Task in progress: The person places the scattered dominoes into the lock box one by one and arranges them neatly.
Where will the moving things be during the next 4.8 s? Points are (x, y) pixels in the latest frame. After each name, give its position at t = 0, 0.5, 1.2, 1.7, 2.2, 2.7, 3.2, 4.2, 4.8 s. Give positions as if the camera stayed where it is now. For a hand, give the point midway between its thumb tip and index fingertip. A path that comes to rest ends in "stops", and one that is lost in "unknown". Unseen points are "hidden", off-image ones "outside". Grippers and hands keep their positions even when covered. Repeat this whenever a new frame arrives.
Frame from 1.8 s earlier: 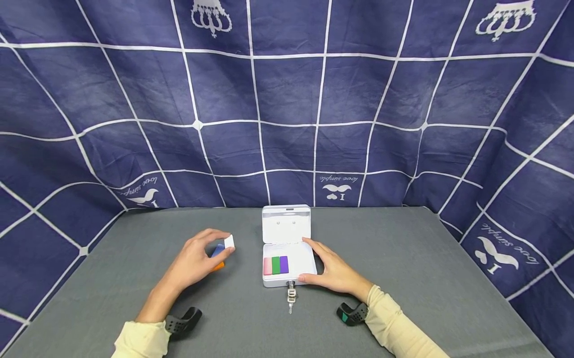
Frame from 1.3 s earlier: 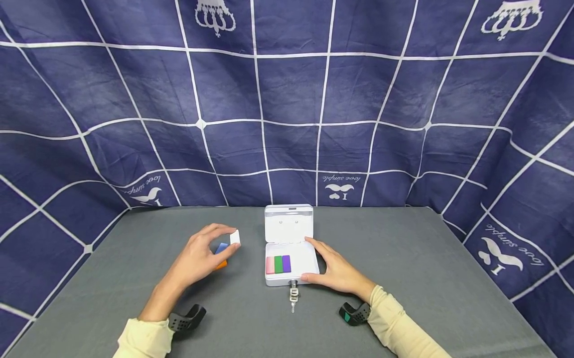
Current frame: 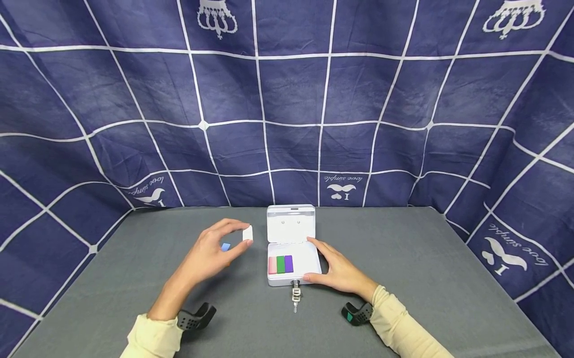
white domino: (248, 234) (258, 237) (275, 243) (284, 248) (290, 252) (297, 254) (300, 256) (308, 258) (310, 261)
left hand: (246, 238) (256, 240) (275, 247) (283, 252) (290, 256) (295, 258) (298, 260) (307, 262) (310, 264)

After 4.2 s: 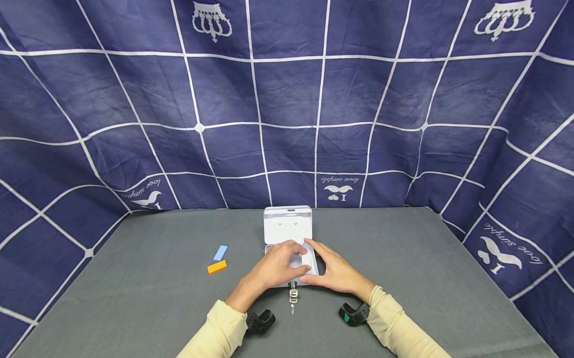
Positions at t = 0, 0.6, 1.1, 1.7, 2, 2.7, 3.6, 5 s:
white domino: (305, 260) (307, 262) (302, 263) (302, 264) (302, 264) (302, 264) (299, 263) (294, 265)
left hand: (304, 264) (307, 266) (309, 267) (310, 269) (310, 269) (311, 270) (310, 267) (286, 251)

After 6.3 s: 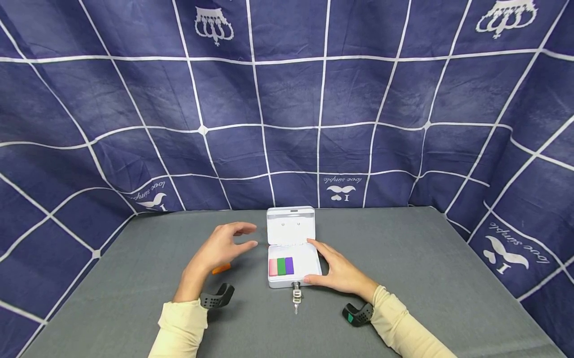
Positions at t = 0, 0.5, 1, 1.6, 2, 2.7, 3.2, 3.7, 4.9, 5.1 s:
left hand: (251, 239) (239, 238) (227, 239) (222, 246) (221, 253) (220, 257) (221, 257) (222, 258) (228, 253) (229, 253)

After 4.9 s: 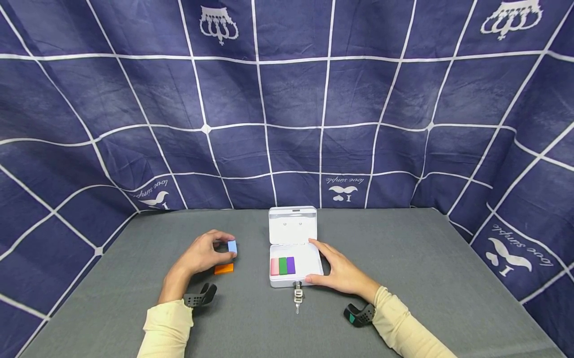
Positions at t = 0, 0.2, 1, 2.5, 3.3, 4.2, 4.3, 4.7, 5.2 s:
light blue domino: (232, 247) (233, 247) (232, 246) (243, 235) (256, 238) (272, 242) (273, 244) (278, 249) (284, 252)
left hand: (229, 251) (230, 252) (230, 251) (241, 237) (255, 242) (270, 247) (271, 248) (276, 253) (282, 258)

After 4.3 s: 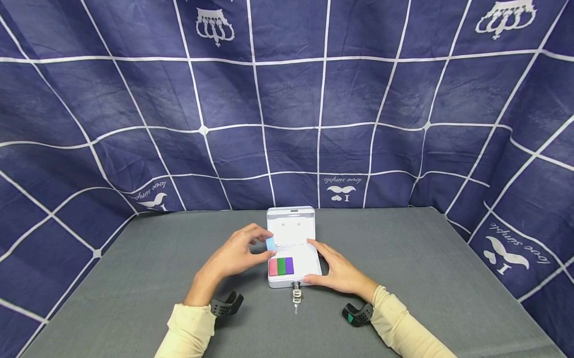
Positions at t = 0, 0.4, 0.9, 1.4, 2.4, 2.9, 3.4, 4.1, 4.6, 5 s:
light blue domino: (271, 245) (276, 249) (282, 253) (289, 253) (300, 262) (304, 264) stops
left hand: (269, 249) (274, 254) (281, 258) (286, 258) (299, 267) (301, 269) stops

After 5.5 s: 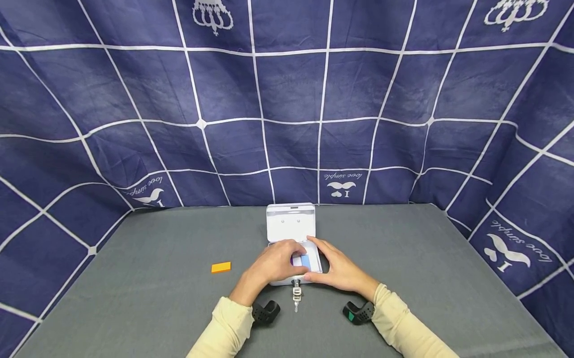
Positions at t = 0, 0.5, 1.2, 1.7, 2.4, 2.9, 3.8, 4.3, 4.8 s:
left hand: (303, 267) (302, 259) (291, 248) (282, 242) (262, 239) (250, 236) (237, 239) (231, 247) (225, 258)

